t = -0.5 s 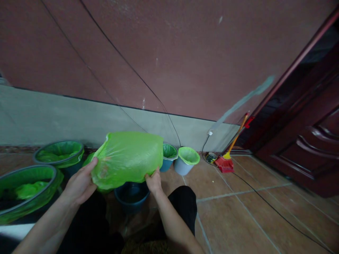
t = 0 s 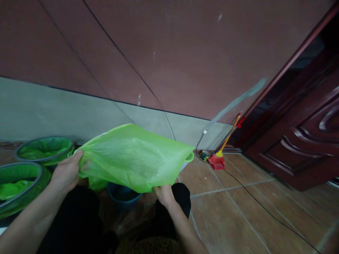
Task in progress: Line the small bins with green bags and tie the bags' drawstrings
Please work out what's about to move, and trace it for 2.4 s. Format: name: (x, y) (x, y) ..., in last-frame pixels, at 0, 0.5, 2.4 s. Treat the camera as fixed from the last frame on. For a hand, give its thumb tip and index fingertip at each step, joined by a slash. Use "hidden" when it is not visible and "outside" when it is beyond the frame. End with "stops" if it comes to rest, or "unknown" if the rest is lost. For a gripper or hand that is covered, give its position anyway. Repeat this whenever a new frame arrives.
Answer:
green drawstring trash bag: (135, 159) (132, 167) (177, 155)
left hand: (84, 154)/(88, 153) (93, 154)/(94, 154) (140, 160)/(139, 159)
right hand: (152, 183)/(151, 182) (167, 192)/(167, 183) (224, 167)/(220, 158)

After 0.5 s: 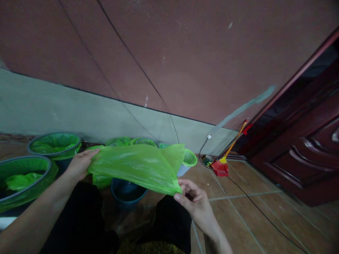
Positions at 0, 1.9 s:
green drawstring trash bag: (139, 167) (182, 158)
left hand: (102, 151)/(102, 151) (145, 160)/(144, 160)
right hand: (173, 194)/(173, 185) (232, 173)/(226, 164)

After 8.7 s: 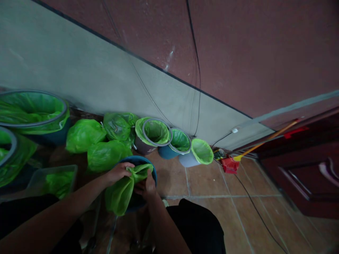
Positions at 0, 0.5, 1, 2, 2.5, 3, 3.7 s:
green drawstring trash bag: (124, 187) (129, 179) (131, 181) (137, 187) (136, 188) (134, 186) (133, 186)
left hand: (131, 175)/(136, 168) (118, 167)/(124, 162) (121, 160)/(126, 161) (117, 164)/(121, 162) (122, 168)/(120, 168) (115, 163)/(115, 156) (128, 164)/(128, 165)
right hand: (146, 172)/(141, 175) (162, 172)/(161, 172) (163, 180)/(163, 170) unknown

